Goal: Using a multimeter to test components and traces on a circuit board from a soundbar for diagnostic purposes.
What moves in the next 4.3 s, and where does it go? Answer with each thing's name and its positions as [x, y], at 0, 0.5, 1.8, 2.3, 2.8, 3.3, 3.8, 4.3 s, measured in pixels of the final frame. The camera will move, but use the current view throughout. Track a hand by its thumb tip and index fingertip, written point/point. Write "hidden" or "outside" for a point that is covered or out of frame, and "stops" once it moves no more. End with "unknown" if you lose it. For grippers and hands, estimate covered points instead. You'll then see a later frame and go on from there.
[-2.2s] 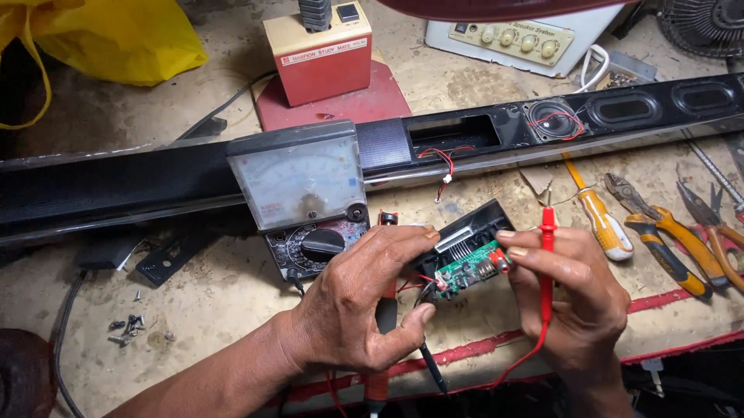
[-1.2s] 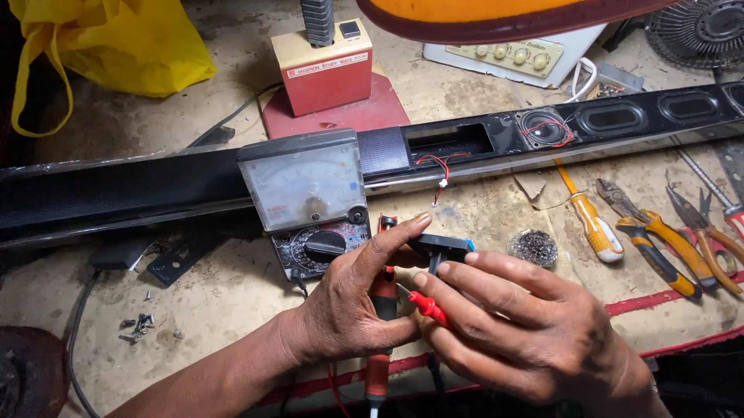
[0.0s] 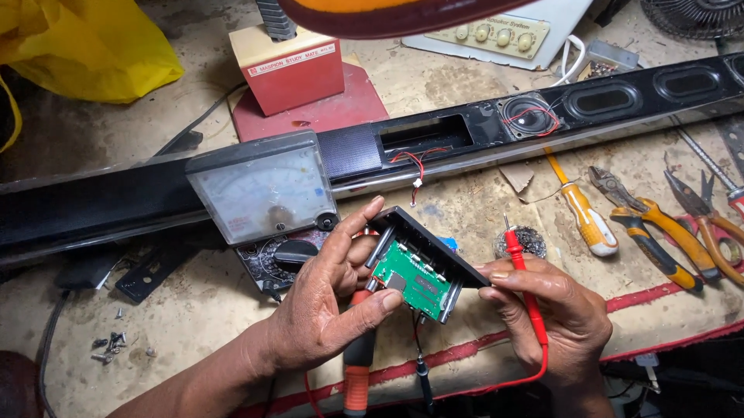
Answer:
red multimeter probe: [524, 282] [526, 279] [531, 285] [527, 300] [525, 300] [527, 292] [521, 282] [526, 278]
left hand: [394, 297]/[380, 203] [396, 295]/[382, 204] [405, 312]/[382, 204] [401, 303]/[384, 204] [402, 301]/[383, 205] [409, 306]/[379, 205] [406, 319]/[380, 221] [410, 329]/[377, 221]
right hand: [485, 295]/[501, 280] [486, 289]/[500, 276] [484, 293]/[502, 283] [481, 302]/[497, 303] [481, 302]/[494, 303] [481, 301]/[497, 291] [483, 285]/[493, 274] [489, 280]/[499, 271]

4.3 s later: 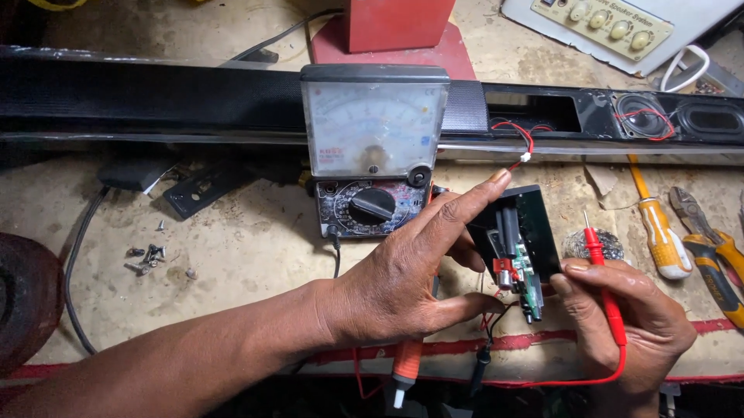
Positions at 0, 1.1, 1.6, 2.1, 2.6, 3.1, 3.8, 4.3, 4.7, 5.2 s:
green circuit board in black plastic housing: [518, 250] [501, 267] [505, 268] [512, 275] stops
red multimeter probe: [604, 283] [611, 301] [623, 297] [614, 346] [607, 343] [602, 343] [589, 339] [597, 342] [601, 345] [593, 346]
left hand: [493, 308]/[498, 185] [495, 295]/[502, 187] [504, 315]/[505, 209] [502, 323]/[508, 212] stops
right hand: [558, 277]/[575, 270] [548, 292]/[579, 288] [561, 285]/[594, 281] [602, 359]/[581, 321] [579, 336]/[572, 317] [567, 333]/[559, 318] [557, 326]/[553, 316] [560, 329]/[562, 321] [569, 334]/[563, 323] [561, 333]/[559, 322]

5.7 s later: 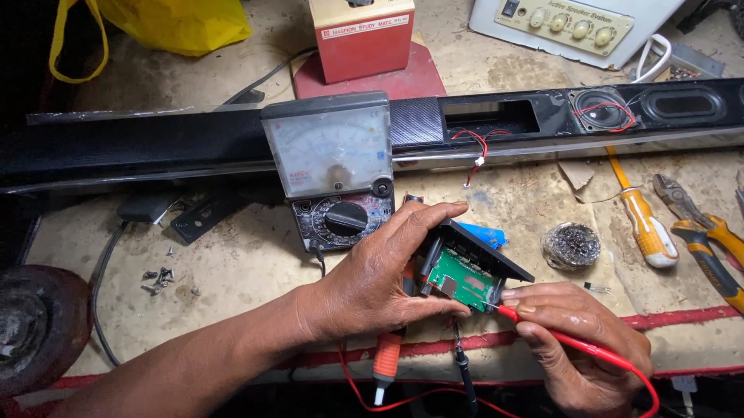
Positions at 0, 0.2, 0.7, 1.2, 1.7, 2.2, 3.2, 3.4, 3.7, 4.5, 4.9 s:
red multimeter probe: [555, 334] [553, 335] [557, 336] [560, 335] [561, 335] [565, 335] [569, 341] [566, 341] [564, 343] stops
right hand: [523, 323]/[520, 313] [524, 325]/[520, 314] [521, 327]/[522, 317] [525, 328]/[524, 315] [528, 328]/[521, 317] [528, 328]/[526, 315] [534, 336]/[530, 322] [529, 338]/[528, 322] [526, 339]/[528, 323] [517, 338]/[524, 320] [517, 337]/[522, 321]

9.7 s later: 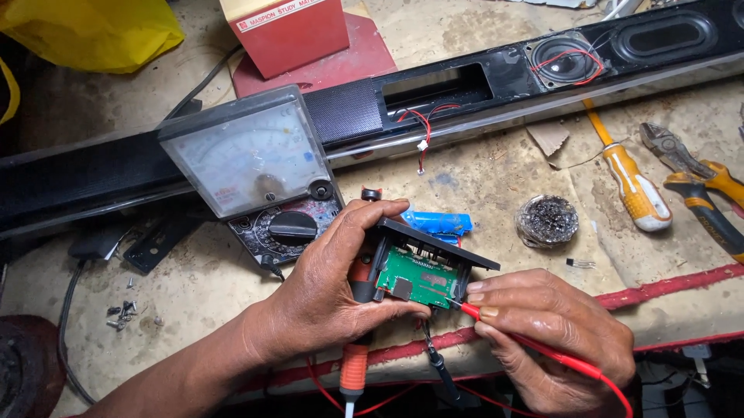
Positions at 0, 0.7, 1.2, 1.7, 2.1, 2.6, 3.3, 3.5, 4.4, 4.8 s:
right hand: [478, 334]/[483, 318] [486, 329]/[489, 317] [487, 331]/[490, 322] [488, 328]/[491, 319] [487, 330]/[490, 317] [478, 326]/[486, 311] [471, 327]/[480, 313] [472, 328]/[479, 314] [466, 330]/[476, 308] [463, 331]/[472, 307]

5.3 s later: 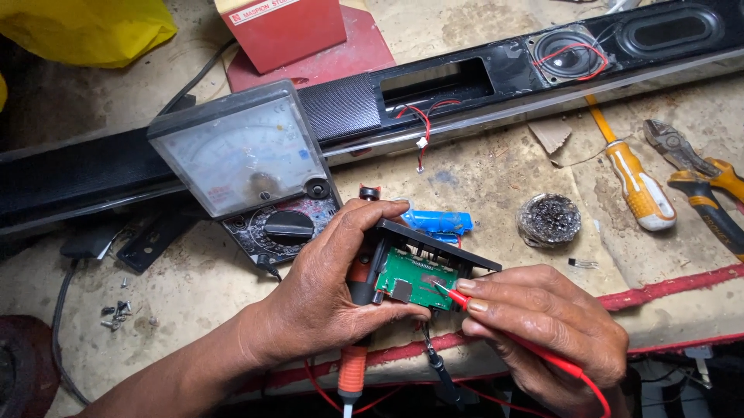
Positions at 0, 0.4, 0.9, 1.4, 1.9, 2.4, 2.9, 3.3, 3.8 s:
red multimeter probe: [505, 332] [504, 331] [501, 331] [502, 332] [503, 334] [538, 328] [548, 322] [542, 312] [561, 321]
left hand: [425, 320]/[402, 209] [417, 320]/[399, 206] [421, 319]/[400, 206] [421, 321]/[400, 207] [422, 322]/[402, 209] [423, 320]/[398, 208] [432, 326]/[404, 223] [389, 307]/[405, 222] [435, 334]/[416, 226]
right hand: [460, 330]/[470, 308] [459, 328]/[466, 307] [461, 327]/[468, 308] [463, 329]/[467, 307] [460, 330]/[467, 308] [494, 319]/[507, 299] [512, 317]/[511, 296] [508, 305]/[504, 288] [524, 312]/[524, 296]

